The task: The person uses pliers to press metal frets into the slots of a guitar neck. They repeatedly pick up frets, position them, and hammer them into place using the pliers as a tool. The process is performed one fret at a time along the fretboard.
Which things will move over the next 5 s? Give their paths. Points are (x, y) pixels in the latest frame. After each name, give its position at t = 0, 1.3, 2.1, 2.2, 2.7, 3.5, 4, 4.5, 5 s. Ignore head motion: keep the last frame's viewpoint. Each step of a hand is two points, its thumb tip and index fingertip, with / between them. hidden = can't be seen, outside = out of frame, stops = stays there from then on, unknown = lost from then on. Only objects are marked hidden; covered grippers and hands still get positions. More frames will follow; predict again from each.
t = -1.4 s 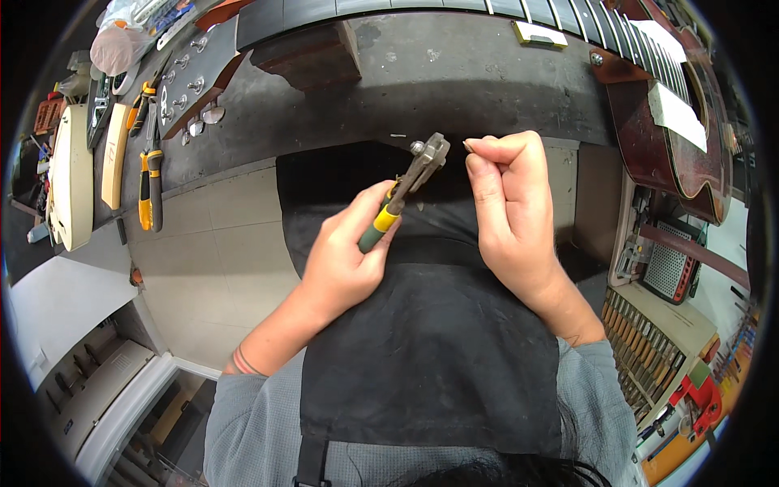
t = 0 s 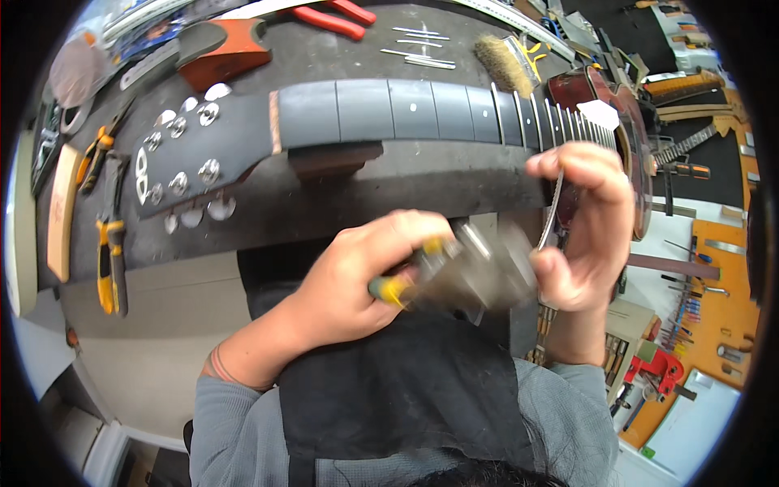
green and yellow handled fret nippers: (441, 270) (465, 306) (465, 310) (462, 307) (470, 311) (391, 247) (440, 291) (431, 313) (381, 262)
metal fret wire: (551, 212) (499, 131) (501, 132) (505, 134) (623, 113) (507, 276) (489, 267) (473, 259) (458, 252)
left hand: (448, 275)/(448, 251) (404, 265)/(450, 236) (416, 274)/(457, 245) (416, 270)/(454, 242) (414, 279)/(458, 248) (444, 291)/(437, 289) (447, 285)/(445, 282) (417, 305)/(426, 284) (392, 287)/(387, 246)
right hand: (517, 255)/(551, 164) (504, 166)/(497, 90) (505, 170)/(498, 96) (516, 178)/(496, 95) (602, 185)/(628, 40) (524, 270)/(530, 252) (484, 291)/(496, 283) (447, 292)/(441, 286) (462, 263)/(457, 255)

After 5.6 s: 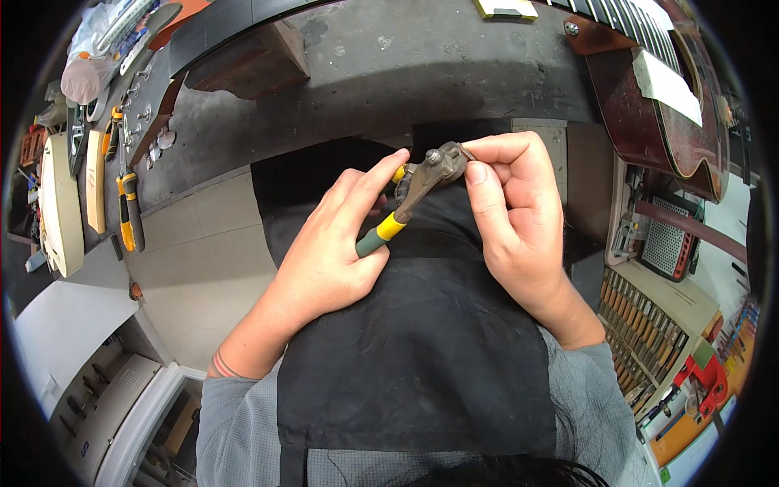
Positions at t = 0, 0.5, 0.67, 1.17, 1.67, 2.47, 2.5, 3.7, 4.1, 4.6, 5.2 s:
green and yellow handled fret nippers: (408, 201) (411, 200) (412, 201) (408, 208) (403, 192) (408, 206) (408, 206) (414, 202) (414, 203) (414, 204) (386, 132)
metal fret wire: (469, 155) (471, 157) (471, 157) (460, 159) (470, 149) (462, 154) (462, 155) (471, 153) (470, 153) (468, 154) (447, 170)
left hand: (372, 244)/(405, 153) (376, 246)/(408, 153) (377, 246)/(409, 156) (394, 240)/(411, 169) (375, 243)/(395, 144) (396, 240)/(409, 160) (397, 238)/(409, 160) (376, 245)/(410, 152) (378, 246)/(413, 154) (397, 225)/(403, 186) (436, 192)/(418, 147)
right hand: (467, 166)/(465, 150) (470, 168)/(468, 152) (468, 172)/(469, 155) (458, 181)/(461, 161) (472, 166)/(473, 150) (461, 173)/(463, 154) (461, 173)/(462, 155) (470, 171)/(471, 148) (468, 171)/(468, 150) (467, 172)/(467, 153) (453, 180)/(446, 168)

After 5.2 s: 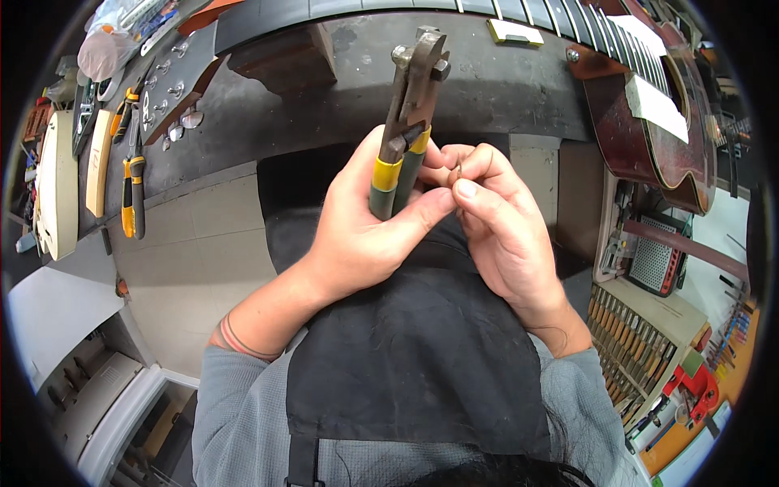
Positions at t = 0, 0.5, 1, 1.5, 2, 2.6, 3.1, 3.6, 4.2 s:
green and yellow handled fret nippers: (405, 136) (357, 95) (429, 223) (446, 200) (449, 227) (426, 210) (437, 225) (426, 220) (419, 218)
metal fret wire: (459, 174) (453, 183) (570, 22) outside outside outside outside outside outside
left hand: (448, 195)/(434, 153) (441, 188)/(413, 124) (401, 206)/(419, 177) (403, 202)/(418, 169) (409, 208)/(416, 172) (405, 201)/(413, 158) (393, 210)/(413, 177) (388, 206)/(407, 172) (390, 208)/(406, 169)
right hand: (464, 183)/(458, 173) (444, 234)/(455, 132) (561, 78)/outside (483, 32)/outside (468, 41)/outside (466, 51)/outside (472, 51)/outside (471, 50)/outside (469, 38)/outside

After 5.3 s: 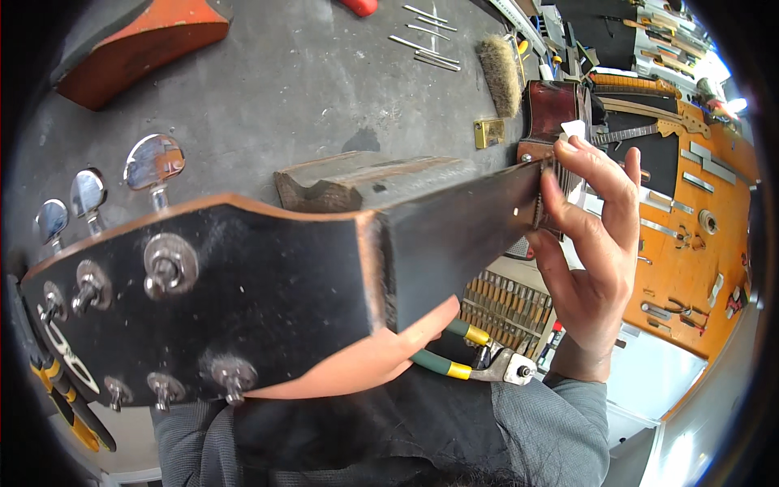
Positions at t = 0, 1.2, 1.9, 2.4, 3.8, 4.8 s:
green and yellow handled fret nippers: (478, 358) (377, 349) (360, 348) (388, 316) (413, 291) (382, 287)
metal fret wire: (540, 198) (459, 132) stops
metal fret wire: (437, 65) (437, 65) (521, 189) (558, 277) (471, 259) (467, 249)
left hand: (431, 342)/(430, 318) (375, 351)/(407, 315) (378, 365)/(384, 329) (394, 344)/(400, 294) (384, 337)/(417, 260) (387, 316)/(383, 272)
right hand: (546, 234)/(542, 191) (437, 53)/(431, 27) outside (557, 285)/(562, 282) (478, 269)/(479, 259) (471, 261)/(472, 253)

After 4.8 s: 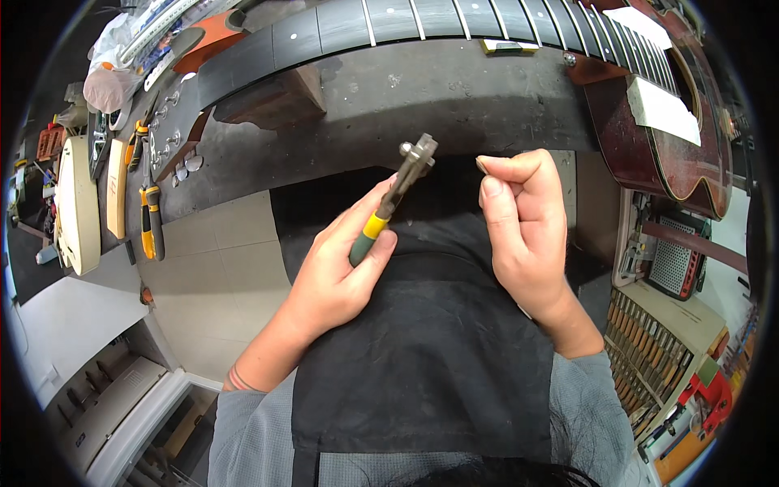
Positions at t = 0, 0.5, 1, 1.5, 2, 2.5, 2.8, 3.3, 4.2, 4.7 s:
green and yellow handled fret nippers: (389, 203) (401, 209) (411, 222) (415, 222) (416, 226) (386, 202) (398, 215) (417, 222) (371, 197) (377, 160)
metal fret wire: (482, 168) (476, 172) (472, 177) (471, 179) (468, 181) (483, 169) (478, 171) (475, 177) (474, 174) (485, 170)
left hand: (393, 239)/(393, 189) (390, 253)/(406, 208) (377, 262)/(417, 180) (378, 262)/(414, 181) (399, 249)/(408, 206) (394, 233)/(401, 209) (391, 254)/(413, 187) (379, 262)/(415, 184) (384, 230)/(371, 211) (372, 198)/(352, 148)
right hand: (484, 182)/(481, 168) (482, 186)/(477, 171) (479, 192)/(471, 177) (475, 192)/(470, 178) (471, 194)/(468, 180) (486, 185)/(485, 170) (483, 189)/(480, 174) (478, 194)/(476, 179) (474, 191)/(477, 179) (488, 180)/(469, 176)

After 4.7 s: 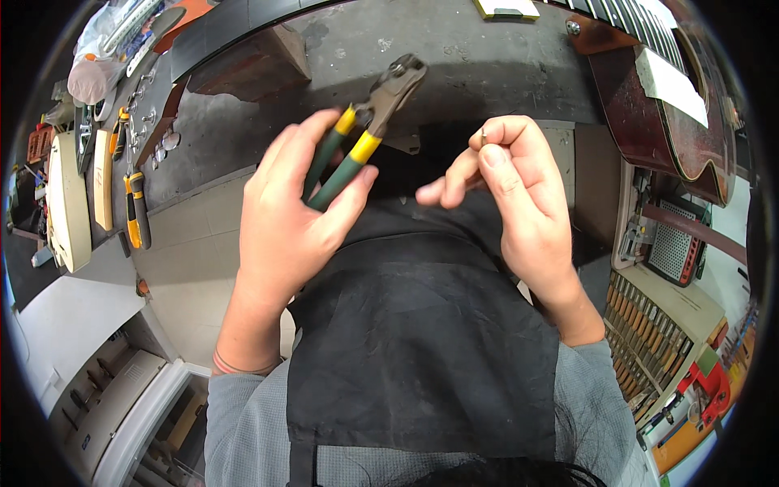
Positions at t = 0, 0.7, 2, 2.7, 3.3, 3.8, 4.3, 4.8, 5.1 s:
green and yellow handled fret nippers: (365, 127) (415, 45) stops
yellow and black end-cutting pliers: (134, 185) (134, 185) (314, 238) (316, 229) (325, 247) (331, 224) (221, 259) (134, 271) (119, 218)
metal fret wire: (484, 136) (490, 104) (387, 214) (383, 213) (362, 221) (359, 202) (343, 210) (324, 221) (311, 228)
left hand: (361, 170)/(338, 117) (270, 167)/(275, 152) (265, 258)/(278, 195) (271, 256)/(279, 185) (293, 278)/(296, 244) (331, 242)/(311, 225) (245, 259)/(240, 232) (170, 279)/(139, 244) (133, 229)/(120, 212)
right hand: (488, 147)/(467, 143) (518, 107)/(522, 101) (395, 221)/(400, 208) (391, 222)/(398, 207) (374, 220)/(381, 213) (374, 197)/(377, 195) (363, 208)/(369, 212) (370, 211)/(375, 208) (324, 224)/(319, 216)

